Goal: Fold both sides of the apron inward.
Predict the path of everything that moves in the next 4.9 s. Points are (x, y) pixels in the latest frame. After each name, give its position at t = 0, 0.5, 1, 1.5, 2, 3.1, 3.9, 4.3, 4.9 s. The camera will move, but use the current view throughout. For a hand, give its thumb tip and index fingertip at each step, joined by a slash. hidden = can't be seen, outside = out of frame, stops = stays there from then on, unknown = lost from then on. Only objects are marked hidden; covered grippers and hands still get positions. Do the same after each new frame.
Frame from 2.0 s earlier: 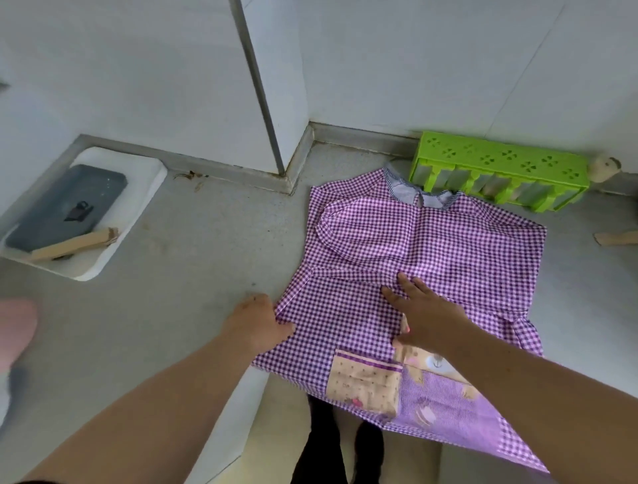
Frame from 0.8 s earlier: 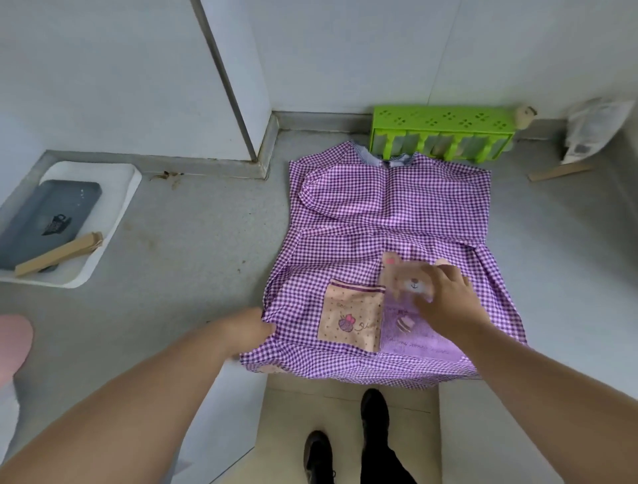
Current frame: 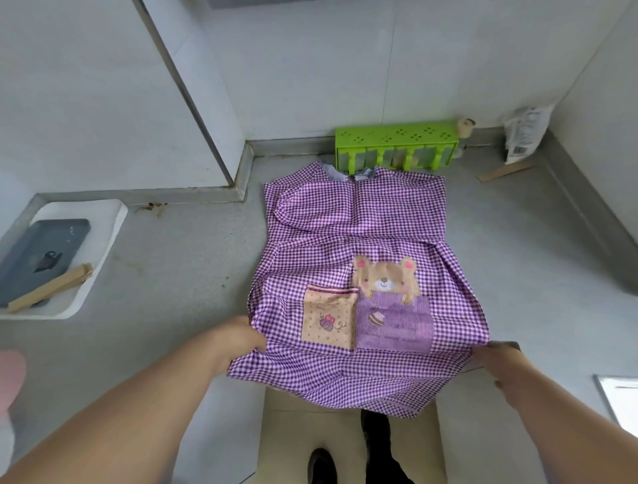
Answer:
purple checkered apron: (359, 284) (363, 302) (357, 305) (347, 303) (345, 298) (351, 295) (355, 298) (354, 284) (361, 280)
left hand: (261, 354)/(267, 339) (246, 305)/(249, 319) (270, 325)/(272, 321) (260, 287)/(249, 276) (267, 305)/(295, 289) (279, 300)/(289, 304) (265, 276)/(285, 278) (280, 325)/(276, 323) (277, 284)/(286, 279)
right hand: (471, 348)/(476, 353) (468, 351)/(476, 358) (465, 334)/(458, 345) (459, 331)/(453, 336) (454, 333)/(428, 300) (443, 342)/(433, 344) (493, 297)/(469, 302) (458, 338)/(451, 329) (480, 287)/(470, 277)

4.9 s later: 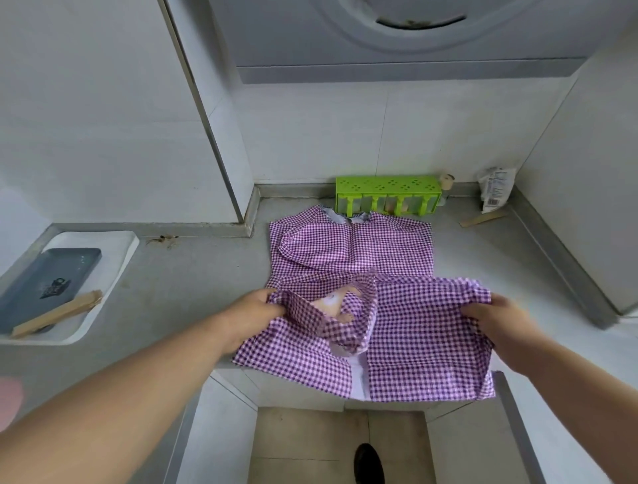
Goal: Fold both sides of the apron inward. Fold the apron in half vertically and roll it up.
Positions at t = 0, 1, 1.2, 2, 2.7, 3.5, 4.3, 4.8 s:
purple checkered apron: (364, 307) (356, 308) (359, 295) (354, 269) (354, 270) (354, 266) (349, 269) (352, 275)
left hand: (289, 309)/(296, 305) (270, 268)/(282, 271) (275, 235)/(286, 237) (267, 218)/(266, 229) (290, 313)/(286, 285) (253, 329)/(252, 334) (276, 337)/(294, 310) (280, 333)/(282, 332)
right hand: (466, 314)/(457, 306) (455, 295)/(445, 296) (447, 250)/(440, 253) (423, 211)/(432, 211) (371, 285)/(372, 252) (321, 335)/(322, 328) (389, 337)/(379, 313) (412, 330)/(404, 327)

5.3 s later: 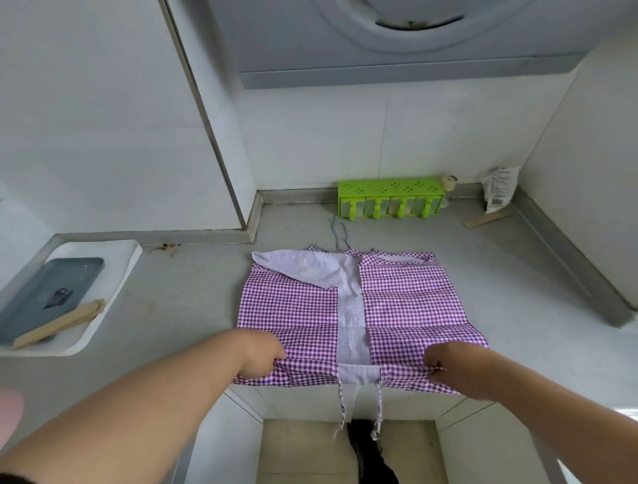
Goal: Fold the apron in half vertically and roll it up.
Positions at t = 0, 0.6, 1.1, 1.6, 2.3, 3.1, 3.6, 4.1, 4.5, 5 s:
purple checkered apron: (354, 319) (357, 308) (358, 295) (358, 297) (356, 299) (356, 296) (353, 295) (362, 291) (357, 290) (355, 287)
left hand: (269, 361)/(272, 368) (276, 275)/(283, 285) (288, 250)/(283, 259) (309, 261)/(310, 248) (330, 304)/(337, 268) (344, 295)/(337, 256) (343, 286)/(332, 247) (297, 277)/(283, 255) (279, 300)/(249, 308) (260, 301)/(248, 300)
right hand: (431, 375)/(423, 368) (424, 279)/(421, 279) (403, 253)/(401, 257) (400, 257)/(396, 260) (347, 273)/(340, 272) (353, 232)/(352, 213) (354, 268)/(349, 250) (330, 288)/(325, 270) (329, 287)/(324, 268) (334, 311)/(321, 299)

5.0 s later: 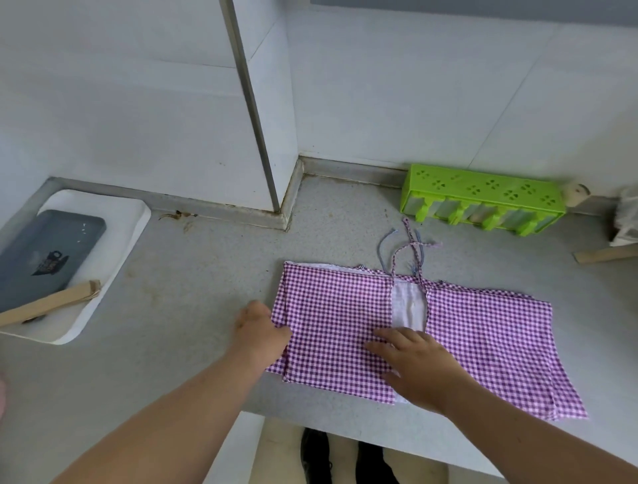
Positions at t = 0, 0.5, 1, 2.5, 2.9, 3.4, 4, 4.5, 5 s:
purple checkered apron: (417, 339) (414, 341) (413, 342) (417, 340) (470, 339) (496, 351) (483, 348) (482, 360) (477, 371)
left hand: (287, 325)/(271, 319) (292, 349)/(299, 353) (309, 363)/(302, 359) (319, 331)/(315, 309) (424, 291)/(424, 254) (490, 369)/(464, 359) (450, 347)/(428, 300) (439, 341)/(413, 296) (426, 334)/(397, 316)
right hand: (383, 367)/(366, 341) (372, 366)/(359, 342) (368, 365)/(357, 342) (459, 382)/(460, 337) (494, 361)/(475, 348) (562, 357)/(558, 371) (550, 374)/(541, 379) (537, 403)/(540, 392) (555, 405)/(556, 381)

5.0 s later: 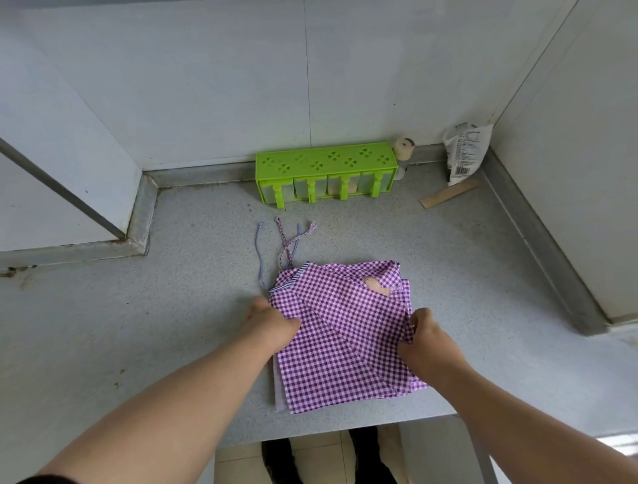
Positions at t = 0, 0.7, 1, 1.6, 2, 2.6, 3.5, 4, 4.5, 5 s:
purple checkered apron: (345, 335) (341, 335) (341, 337) (345, 338) (341, 337) (342, 334) (338, 312) (331, 308) (331, 304) (336, 304)
left hand: (295, 317)/(270, 307) (287, 289)/(289, 265) (326, 370)/(330, 300) (321, 381)/(321, 299) (321, 383)/(323, 299) (315, 404)/(332, 348) (297, 323)/(298, 321) (281, 300)/(275, 299) (307, 311)/(304, 271) (263, 289)/(264, 273)
right hand: (409, 343)/(409, 321) (359, 354)/(344, 307) (356, 354)/(348, 297) (371, 292)/(379, 265) (351, 344)/(357, 307) (352, 344)/(359, 304) (377, 330)/(375, 320) (363, 279)/(366, 276) (361, 270)/(355, 262) (310, 306)/(313, 272)

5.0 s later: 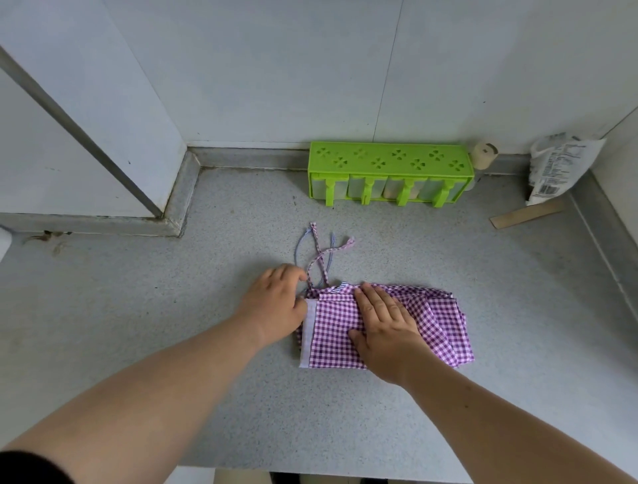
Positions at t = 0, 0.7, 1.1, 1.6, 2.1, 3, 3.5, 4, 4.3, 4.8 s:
purple checkered apron: (383, 326) (380, 324) (381, 326) (381, 326) (383, 325) (382, 326) (379, 327) (379, 327) (381, 320) (374, 317)
left hand: (301, 296)/(305, 277) (314, 286)/(325, 275) (309, 286)/(334, 275) (308, 287)/(315, 274) (266, 268)/(256, 269) (251, 300)/(243, 302) (335, 322)/(346, 281) (326, 312)/(337, 281) (328, 309)/(329, 296) (322, 302)/(328, 291)
right hand: (352, 324)/(360, 285) (350, 322)/(359, 283) (350, 323)/(359, 284) (350, 323)/(359, 283) (349, 323)/(359, 285) (349, 323)/(357, 283) (347, 323)/(353, 284) (366, 295)/(366, 294) (353, 292)/(336, 277) (353, 271)/(345, 268)

